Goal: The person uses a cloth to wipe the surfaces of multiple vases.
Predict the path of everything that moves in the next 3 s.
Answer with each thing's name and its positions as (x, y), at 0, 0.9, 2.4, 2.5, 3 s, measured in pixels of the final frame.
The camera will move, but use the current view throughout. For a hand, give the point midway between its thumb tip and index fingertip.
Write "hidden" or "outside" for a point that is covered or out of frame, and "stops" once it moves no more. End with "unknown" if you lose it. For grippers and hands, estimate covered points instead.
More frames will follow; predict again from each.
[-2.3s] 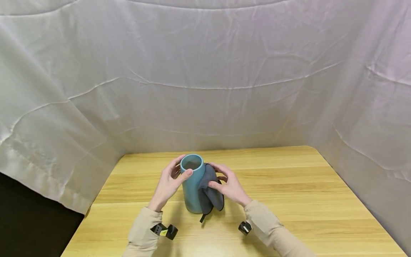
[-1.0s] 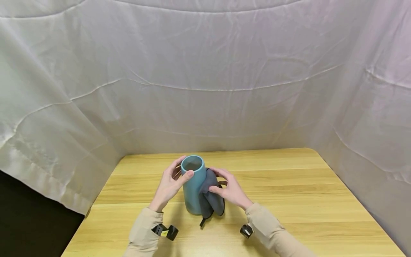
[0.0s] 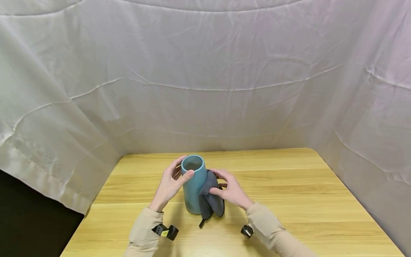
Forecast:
dark gray cloth: (211, 196) (209, 187) (210, 194) (211, 196) hidden
right hand: (209, 178) (208, 169) (209, 177) (209, 179) unknown

